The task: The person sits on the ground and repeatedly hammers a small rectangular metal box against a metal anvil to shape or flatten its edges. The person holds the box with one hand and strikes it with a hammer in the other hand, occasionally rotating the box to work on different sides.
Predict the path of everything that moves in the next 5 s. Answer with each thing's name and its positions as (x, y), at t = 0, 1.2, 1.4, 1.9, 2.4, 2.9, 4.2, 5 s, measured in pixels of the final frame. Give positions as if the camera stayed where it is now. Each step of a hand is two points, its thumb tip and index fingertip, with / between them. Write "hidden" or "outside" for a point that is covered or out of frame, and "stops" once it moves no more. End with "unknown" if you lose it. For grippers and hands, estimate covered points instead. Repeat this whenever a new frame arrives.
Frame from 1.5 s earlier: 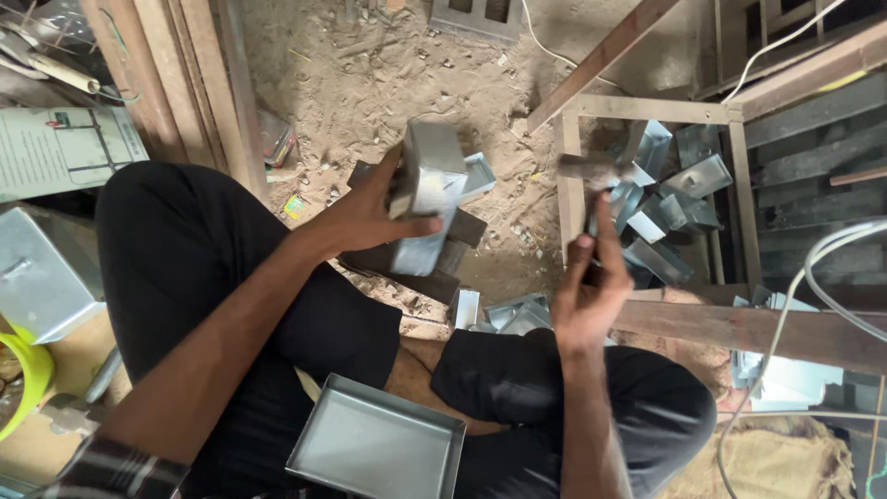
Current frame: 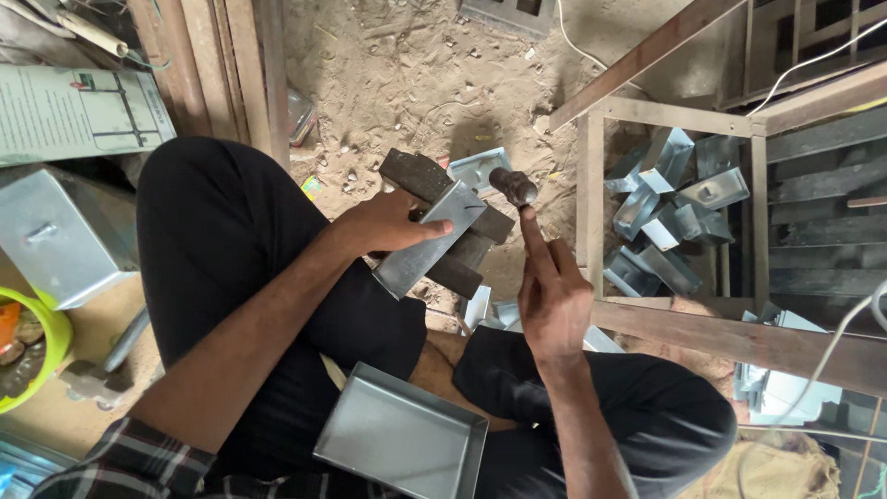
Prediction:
rectangular galvanized metal box: (430, 240) (448, 253) (470, 246) (482, 199) (487, 202) (488, 219) (487, 218) (450, 181)
ball-peen hammer with dark handle: (529, 222) (560, 213) (548, 217) (493, 247) (485, 254) (482, 266) (484, 266) (507, 234)
left hand: (446, 235)/(425, 211) (468, 251)/(433, 205) (483, 265)/(467, 189) (484, 234)/(477, 162) (482, 242)/(479, 166) (480, 259)/(483, 168) (475, 258)/(481, 162) (457, 239)/(424, 138)
right hand: (528, 252)/(522, 212) (562, 234)/(570, 195) (546, 228)/(560, 198) (490, 252)/(518, 214) (472, 271)/(517, 226) (467, 278)/(491, 246) (468, 277)/(509, 228) (503, 248)/(511, 216)

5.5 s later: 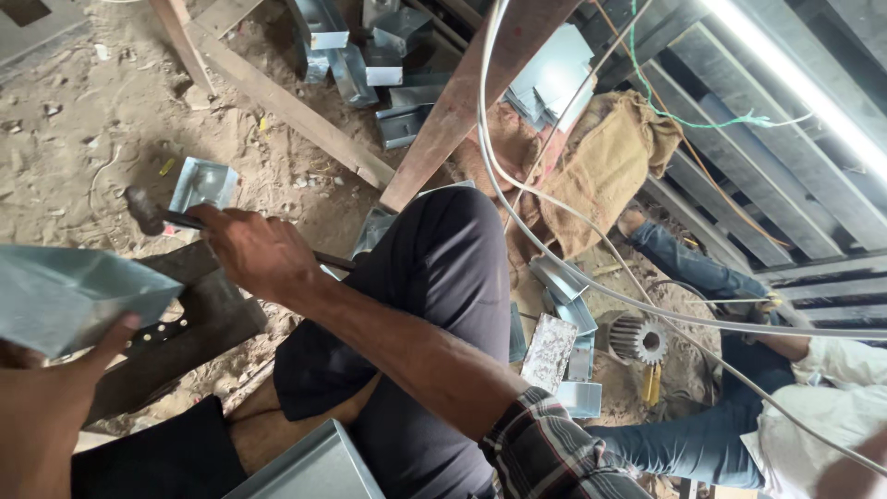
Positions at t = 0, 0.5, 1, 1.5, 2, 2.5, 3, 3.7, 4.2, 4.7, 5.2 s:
rectangular galvanized metal box: (80, 298) (136, 313) (149, 337) (163, 327) (175, 317) (19, 309) (5, 314) (56, 317) (76, 339) (88, 333) (96, 324)
ball-peen hammer with dark handle: (201, 225) (199, 221) (178, 226) (164, 278) (163, 265) (217, 282) (196, 291) (202, 296) stops
left hand: (121, 325)/(66, 346) (186, 359)/(84, 279) (190, 383)/(124, 292) (200, 374)/(118, 277) (201, 372)/(118, 273) (49, 306)/outside (36, 316)/outside (50, 310)/(4, 300) (23, 332)/(39, 318) (46, 311)/(34, 325) (78, 303)/(39, 311)
right hand: (207, 237)/(199, 214) (208, 224)/(183, 199) (203, 229)/(157, 203) (226, 282)/(114, 279) (221, 272)/(152, 257) (216, 276)/(203, 250) (189, 292)/(180, 260) (292, 143)/(288, 123) (283, 191)/(357, 111) (242, 317)/(230, 283) (249, 339)/(250, 309)

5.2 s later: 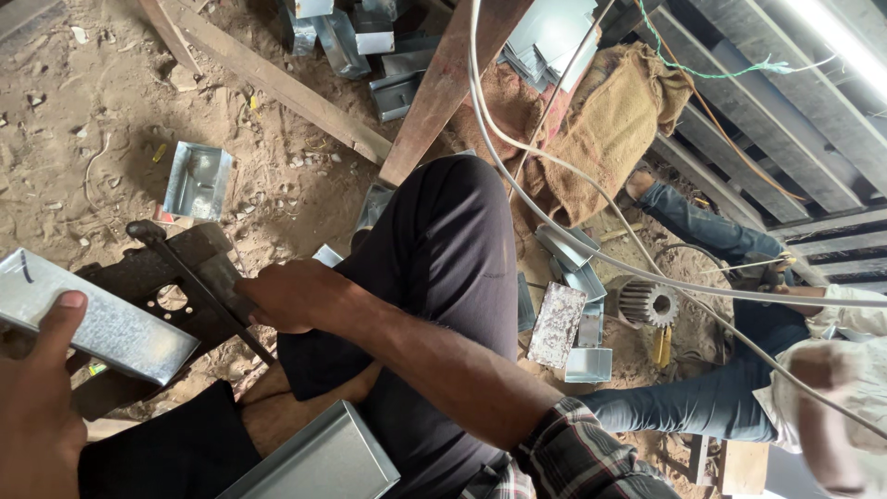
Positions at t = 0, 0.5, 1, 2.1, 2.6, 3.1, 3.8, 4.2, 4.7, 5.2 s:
left hand: (72, 298)/(36, 308) (75, 299)/(25, 320) (56, 300)/(27, 313) (61, 306)/(47, 322) (54, 302)/(25, 313) unknown
right hand: (250, 324)/(249, 295) (250, 324)/(249, 296) (245, 317)/(223, 266) (237, 308)/(223, 259) (241, 306)/(231, 273) (203, 213)/(222, 149) (255, 319)/(235, 284) (256, 323)/(237, 289) (257, 323)/(239, 289) (257, 325)/(241, 296)

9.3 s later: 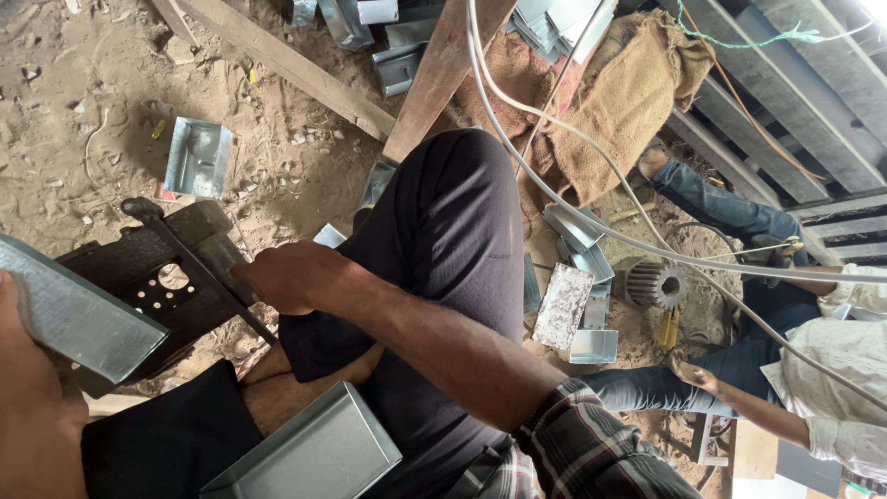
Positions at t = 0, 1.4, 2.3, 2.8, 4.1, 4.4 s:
rectangular galvanized metal box: (78, 309) (46, 297) (102, 306) (124, 290) (126, 283) (148, 286)
ball-peen hammer with dark handle: (197, 265) hidden (221, 250) (46, 131) (203, 200) (221, 204)
left hand: (2, 289)/(37, 291) (1, 271)/(39, 254) (154, 344)/(50, 264) (169, 329)/(65, 250) (156, 315)/(81, 239) (125, 269)/(94, 239)
right hand: (258, 293)/(243, 276) (265, 296)/(248, 276) (216, 258)/(222, 243) (128, 171)/(86, 147) (224, 223)/(203, 164) (239, 230)/(228, 177)

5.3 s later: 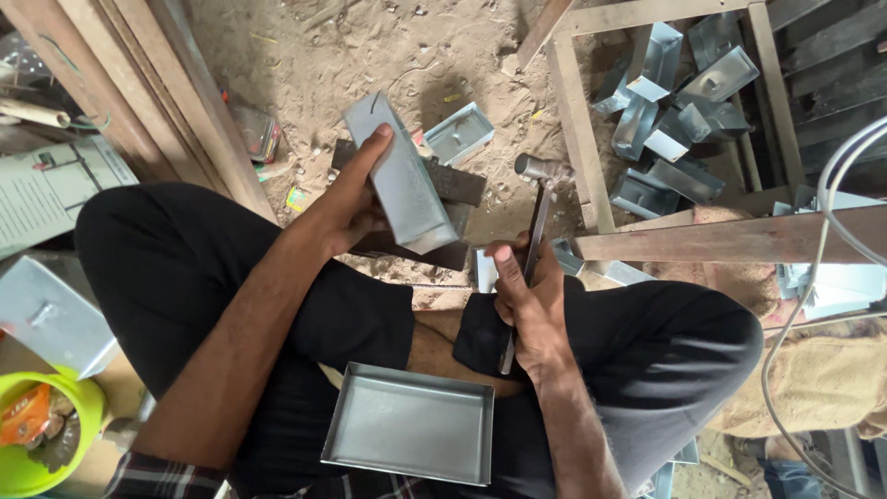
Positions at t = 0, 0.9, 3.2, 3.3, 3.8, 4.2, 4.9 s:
rectangular galvanized metal box: (399, 173) (483, 205) hidden (425, 204) (461, 217) (456, 211) (425, 127)
ball-peen hammer with dark handle: (534, 236) (573, 247) hidden hidden (546, 235) (534, 298) (516, 222)
left hand: (381, 133)/(404, 159) (454, 246)/(415, 165) unknown
right hand: (500, 249)/(511, 246) (530, 247)/(555, 253) (456, 262)/(466, 227) (471, 286)/(477, 241) (527, 254)/(519, 255) (536, 326)/(530, 330) (545, 288)/(529, 221)

